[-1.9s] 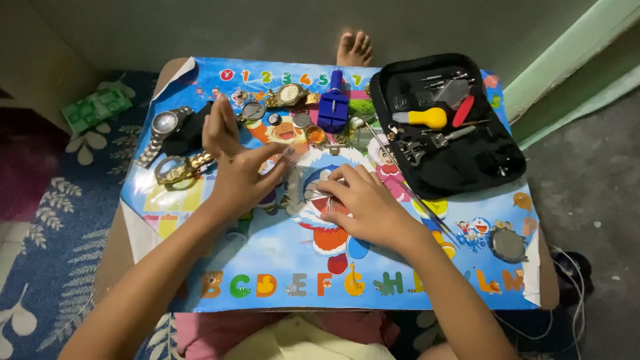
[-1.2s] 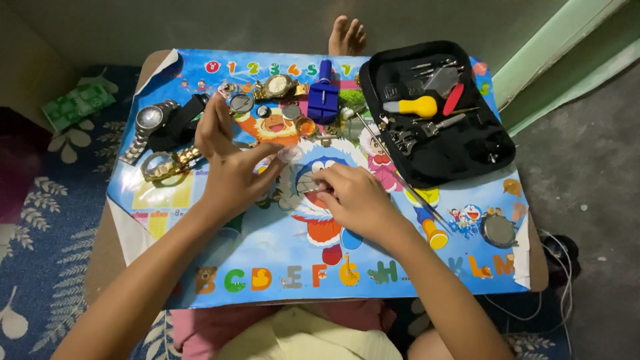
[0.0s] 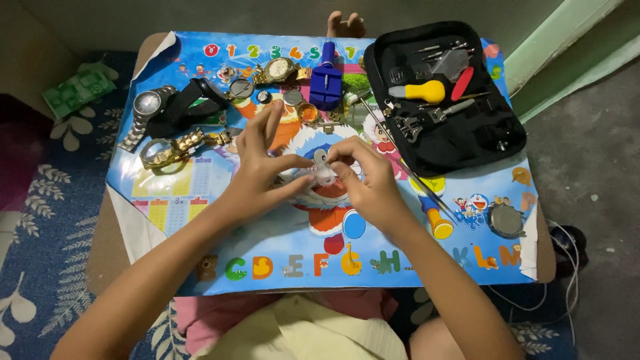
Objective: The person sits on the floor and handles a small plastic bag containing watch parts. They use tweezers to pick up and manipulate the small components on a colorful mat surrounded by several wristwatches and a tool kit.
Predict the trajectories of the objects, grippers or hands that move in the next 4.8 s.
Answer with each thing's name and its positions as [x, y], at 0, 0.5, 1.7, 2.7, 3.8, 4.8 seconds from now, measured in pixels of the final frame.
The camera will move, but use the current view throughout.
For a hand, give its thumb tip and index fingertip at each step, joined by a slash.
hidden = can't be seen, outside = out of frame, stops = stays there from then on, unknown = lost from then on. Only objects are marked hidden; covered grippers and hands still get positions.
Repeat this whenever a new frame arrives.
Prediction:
small clear plastic bag: [322, 175] [315, 177] [310, 173] [294, 161] [289, 172] [287, 184]
left hand: [315, 179]/[312, 169] [314, 176]/[306, 171] [297, 166]/[278, 188] [279, 172]/[279, 128] [276, 177]/[279, 169] [276, 175]/[281, 169]
right hand: [332, 162]/[326, 164] [320, 173]/[317, 167] [323, 166]/[324, 167] [309, 190]/[314, 159] [296, 182]/[299, 181] [279, 213]/[296, 192]

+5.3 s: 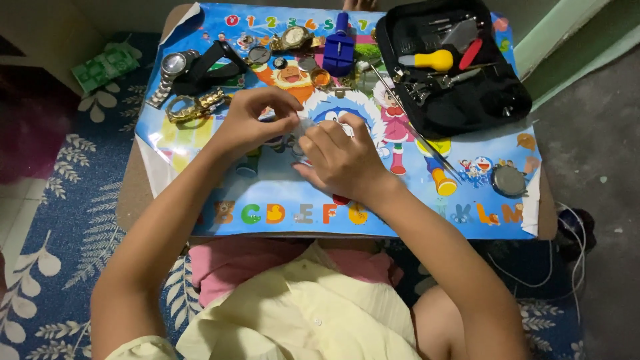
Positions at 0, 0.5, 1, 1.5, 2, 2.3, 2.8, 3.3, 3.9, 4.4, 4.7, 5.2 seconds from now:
small clear plastic bag: [302, 132] [302, 134] [305, 126] [306, 128] [312, 134] [313, 129] [314, 123] [322, 117] [323, 114] [320, 114] [314, 129] [314, 128]
left hand: [296, 123]/[301, 111] [298, 124]/[298, 105] [300, 132]/[299, 104] [303, 137]/[308, 106] [307, 135]/[296, 132] [301, 128]/[305, 128] [304, 126]/[301, 121] [307, 136]/[305, 120] [298, 114]/[298, 108] [299, 119]/[299, 97] [303, 123]/[306, 109] [299, 115]/[297, 111]
right hand: [292, 158]/[303, 138] [294, 150]/[309, 137] [318, 126]/[322, 128] [322, 129]/[320, 128] [330, 123]/[328, 124] [331, 121]/[329, 122] [330, 123]/[329, 123] [344, 112]/[344, 115] [334, 122]/[343, 91] [307, 148]/[310, 116] [320, 127]/[318, 126] [325, 127]/[324, 127]

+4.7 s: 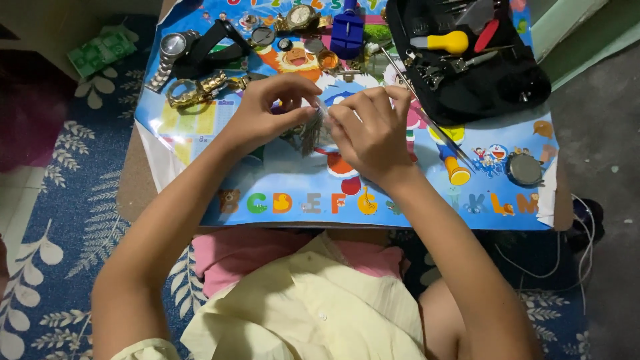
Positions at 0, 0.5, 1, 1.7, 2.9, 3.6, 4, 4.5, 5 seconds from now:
small clear plastic bag: [326, 115] [326, 114] [328, 119] [340, 130] [336, 131] [334, 135] [328, 141] [328, 142] [329, 149]
left hand: [314, 109]/[317, 93] [309, 100]/[308, 96] [312, 112]/[311, 99] [316, 123]/[322, 109] [316, 122]/[312, 121] [321, 126]/[317, 124] [316, 120]/[321, 120] [312, 119]/[326, 118] [316, 132]/[320, 130]
right hand: [331, 113]/[330, 112] [337, 113]/[338, 112] [338, 107]/[337, 96] [356, 114]/[353, 118] [350, 119]/[347, 107] [343, 126]/[341, 123] [339, 126]/[342, 123] [338, 122]/[344, 121] [343, 122]/[345, 130]

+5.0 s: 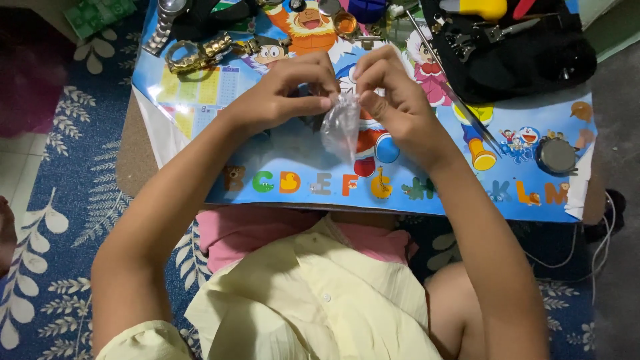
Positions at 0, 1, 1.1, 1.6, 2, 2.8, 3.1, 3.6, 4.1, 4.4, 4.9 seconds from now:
small clear plastic bag: [342, 125] [368, 113] [368, 107] [357, 114] [346, 111] [360, 140] [372, 153] [368, 102] [343, 104] [346, 105] [357, 112]
left hand: [328, 106]/[332, 104] [348, 106]/[346, 91] [351, 104]/[344, 87] [349, 108]/[341, 95] [325, 96]/[334, 84] [350, 108]/[347, 102] [357, 133]/[356, 121] [340, 54]/[349, 26] [340, 85]/[368, 69] [343, 110]/[361, 81] [340, 126]/[368, 88]
right hand: [360, 95]/[361, 104] [391, 104]/[358, 52] [396, 95]/[360, 39] [423, 78]/[354, 36] [416, 75]/[345, 40] [404, 81]/[352, 71] [394, 89]/[356, 87] [396, 89]/[391, 76] [371, 97]/[358, 86] [369, 91]/[359, 108] [376, 103]/[364, 118]

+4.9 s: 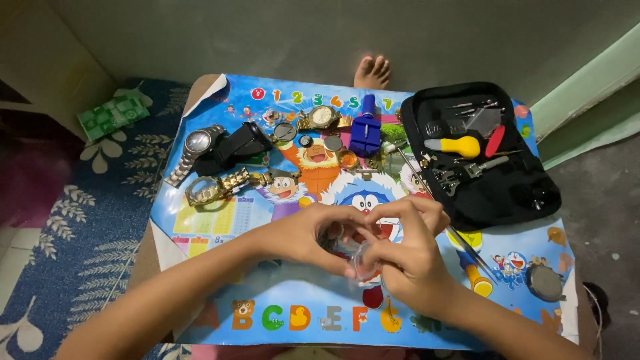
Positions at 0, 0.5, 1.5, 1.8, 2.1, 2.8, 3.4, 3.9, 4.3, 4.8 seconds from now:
small clear plastic bag: [362, 260] [353, 253] [349, 236] [342, 231] [341, 235] [307, 191] [308, 188] [303, 185] [308, 185] [321, 191]
small watchmaker's hammer: [415, 174] [415, 174] [411, 168] [410, 192] [412, 195] [397, 210] [397, 180] [396, 189] [397, 195] [397, 195]
left hand: [347, 274]/[371, 235] [361, 278]/[368, 250] [346, 249]/[348, 222] [343, 239]/[343, 213] [348, 244]/[344, 220] [308, 194]/[299, 176] [322, 197]/[300, 175] [311, 183]/[307, 167] [309, 183]/[302, 158] [308, 184]/[303, 176]
right hand: [379, 253]/[369, 270] [381, 256]/[367, 261] [424, 185]/[430, 179] [423, 197]/[427, 198] [416, 195]/[420, 199] [411, 218]/[406, 206] [398, 180]/[399, 177] [395, 182]/[391, 180] [404, 194]/[397, 191] [408, 195]/[400, 193]

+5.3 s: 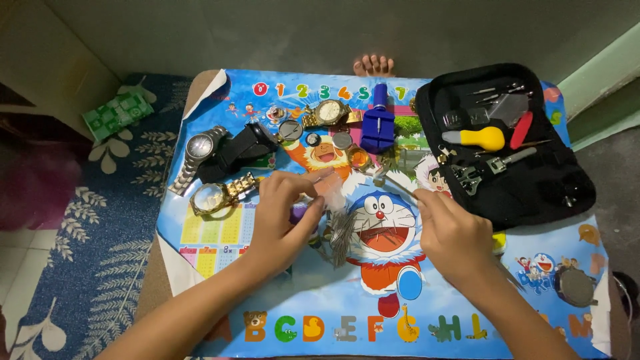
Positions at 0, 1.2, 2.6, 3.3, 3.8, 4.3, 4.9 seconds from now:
small clear plastic bag: [329, 190] [331, 191] [334, 186] [325, 178] [317, 175] stops
metal tweezers: [518, 283] [518, 283] [508, 255] [438, 244] [377, 205] [352, 241] [348, 237]
left hand: [321, 199]/[316, 195] [322, 193]/[328, 194] [331, 198]/[315, 175] [321, 192]/[305, 171] [320, 188]/[306, 172] [316, 186]/[301, 170] [316, 185]/[302, 169]
right hand: [426, 200]/[419, 195] [432, 199]/[431, 198] [488, 236]/[525, 230] [451, 269]/[446, 258] [383, 216]/[384, 226] [352, 268]/[332, 220] [351, 245]/[341, 227]

